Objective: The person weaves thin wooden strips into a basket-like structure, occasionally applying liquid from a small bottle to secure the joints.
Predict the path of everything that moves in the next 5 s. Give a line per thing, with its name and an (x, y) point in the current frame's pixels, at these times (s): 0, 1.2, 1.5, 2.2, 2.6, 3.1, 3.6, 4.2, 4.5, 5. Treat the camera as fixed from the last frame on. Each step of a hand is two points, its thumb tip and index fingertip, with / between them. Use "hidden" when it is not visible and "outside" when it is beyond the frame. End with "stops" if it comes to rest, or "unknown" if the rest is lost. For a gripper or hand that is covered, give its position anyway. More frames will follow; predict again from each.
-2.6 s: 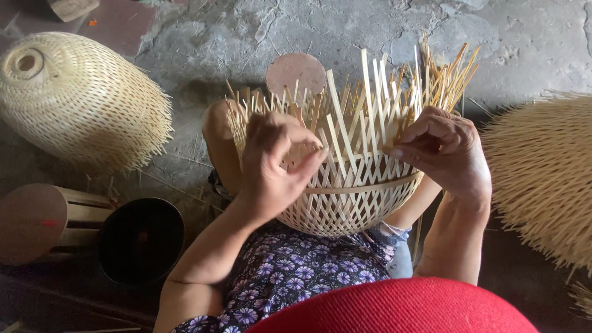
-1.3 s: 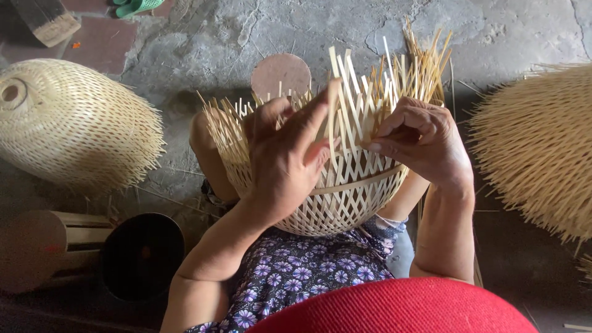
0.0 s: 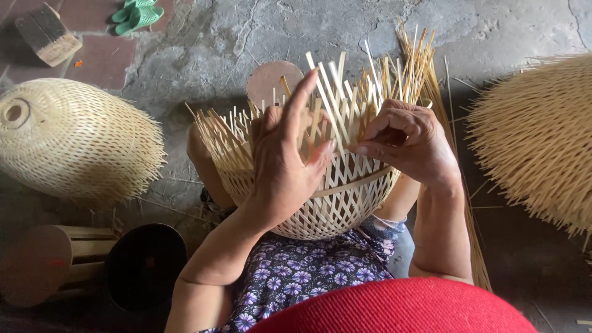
partly woven bamboo basket: (316, 162) (313, 164) (309, 164) (321, 159) (315, 161) (316, 161) (310, 156) (300, 156) (297, 166) (299, 161)
long flat bamboo strip: hidden (425, 105) (432, 101) hidden hidden hidden (437, 107) (440, 101) (475, 127) (418, 132)
left hand: (336, 138)/(303, 78) (258, 175)/(241, 159) (287, 209)/(246, 171) (283, 170)/(266, 153) (287, 156)/(267, 134) (291, 156)/(270, 137) (304, 198)/(258, 153) (232, 193)/(175, 151) (211, 178)/(215, 158) (275, 205)/(235, 162)
right hand: (353, 153)/(372, 140) (360, 147)/(375, 136) (358, 149)/(371, 137) (370, 148)/(382, 136) (370, 149)/(384, 141) (367, 145)/(381, 136) (384, 169)/(404, 146) (393, 153)/(387, 94) (378, 191)/(402, 117) (389, 173)/(414, 110)

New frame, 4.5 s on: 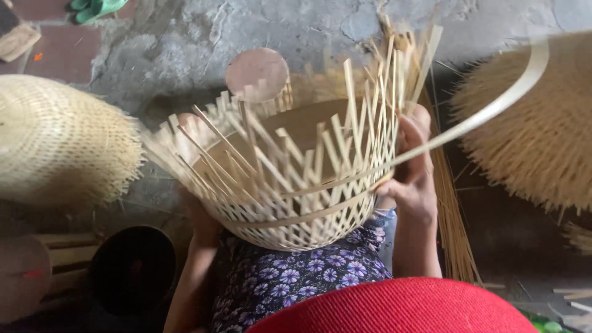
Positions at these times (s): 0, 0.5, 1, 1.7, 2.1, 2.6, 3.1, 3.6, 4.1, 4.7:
long flat bamboo strip: (467, 125) (415, 133) (410, 143) (410, 129) (423, 132) (445, 146) (432, 163) (427, 162) (418, 184) (419, 182)
left hand: (197, 182)/(199, 159) (269, 210)/(225, 167) (284, 212)/(236, 148) (281, 204)/(236, 141) (284, 196)/(260, 164) (294, 172)/(290, 159) (297, 175)/(289, 167) (296, 175)/(282, 166) (300, 179)/(280, 167) (306, 179)/(283, 166)
right hand: (374, 192)/(395, 115) (384, 174)/(406, 108) (380, 181)/(410, 97) (386, 176)/(409, 98) (406, 143)/(440, 102) (336, 153)/(336, 122) (315, 160)/(323, 143) (310, 164)/(323, 144) (296, 172)/(307, 153) (297, 170)/(309, 150)

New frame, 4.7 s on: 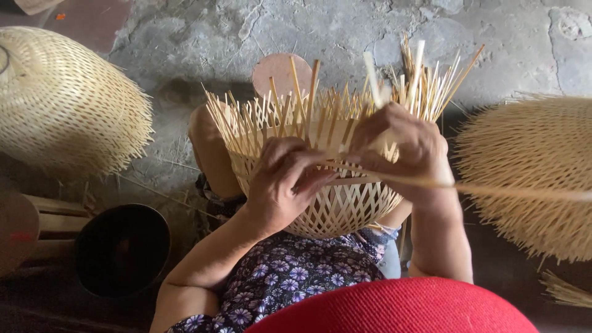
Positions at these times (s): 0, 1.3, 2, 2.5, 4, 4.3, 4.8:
partly woven bamboo basket: (324, 162) (327, 159) (336, 163) (334, 161) (336, 166) (339, 165) (333, 167)
long flat bamboo strip: (453, 187) (502, 129) (489, 129) (473, 137) (487, 139) (467, 128) (454, 126)
left hand: (334, 174)/(317, 157) (316, 160)/(314, 155) (344, 153)/(363, 148) (358, 154)/(347, 139) (353, 155)/(339, 151) (338, 146)/(334, 138) (318, 151)/(309, 137)
right hand: (341, 160)/(354, 143) (382, 146)/(400, 143) (403, 144)/(416, 143) (384, 212)/(396, 177) (409, 171)/(425, 157) (390, 148)/(404, 153) (393, 151)/(410, 154)

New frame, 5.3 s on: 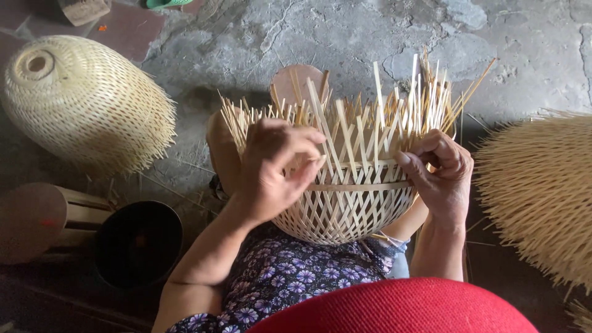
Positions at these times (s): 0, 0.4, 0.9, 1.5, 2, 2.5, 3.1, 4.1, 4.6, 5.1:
long flat bamboo strip: (455, 130) (461, 126) hidden hidden (454, 140) (455, 138) (482, 154) (501, 202) (502, 201) (510, 148)
left hand: (323, 157)/(312, 154) (344, 151)/(321, 97) (343, 155)/(335, 124) (362, 149)/(352, 110) (372, 152)/(364, 98) (364, 155)/(374, 116) (370, 172)/(377, 153) (371, 174)/(372, 165) (373, 176)/(372, 169) (368, 168)/(376, 158)
right hand: (397, 157)/(415, 162) (396, 157)/(414, 162) (393, 157)/(413, 162) (391, 156)/(411, 161) (387, 158)/(409, 164) (387, 156)/(408, 162) (431, 165)/(437, 153) (378, 159)/(388, 150) (386, 161)/(394, 158) (406, 184)/(408, 177)

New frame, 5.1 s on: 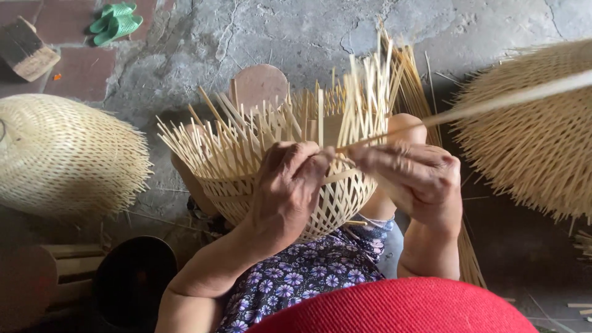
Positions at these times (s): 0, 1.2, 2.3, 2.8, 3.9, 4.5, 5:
long flat bamboo strip: (453, 115) (418, 103) (395, 114) (397, 129) (401, 132) stops
left hand: (326, 162)/(328, 152) (328, 152)/(317, 134) (266, 190)/(248, 185) (276, 152)/(258, 130) (291, 158)/(270, 130) (306, 155)/(282, 120) (297, 157)/(273, 136)
right hand: (361, 173)/(360, 166) (348, 146)/(355, 142) (314, 157)/(319, 150) (320, 163)/(327, 157) (323, 162)/(328, 159) (320, 165)/(324, 158) (317, 163)/(321, 154)

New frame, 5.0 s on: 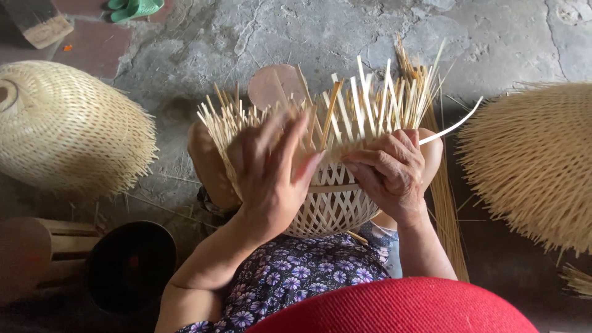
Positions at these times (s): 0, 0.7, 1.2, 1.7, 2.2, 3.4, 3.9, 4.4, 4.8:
long flat bamboo strip: (433, 138) (465, 174) (463, 190) (463, 189) (460, 178) (476, 138) (437, 125) (440, 132) (444, 130)
left hand: (324, 154)/(308, 130) (335, 173)/(326, 162) (335, 174)/(325, 163) (334, 173)/(326, 162) (336, 170)/(322, 161) (331, 155)/(319, 155) (312, 155)/(304, 148) (329, 145)/(318, 128) (332, 156)/(318, 135)
right hand: (341, 162)/(347, 154) (355, 158)/(355, 140) (340, 166)/(348, 148) (339, 172)/(351, 150) (354, 166)/(367, 161) (357, 166)/(359, 151) (354, 168)/(358, 159) stops

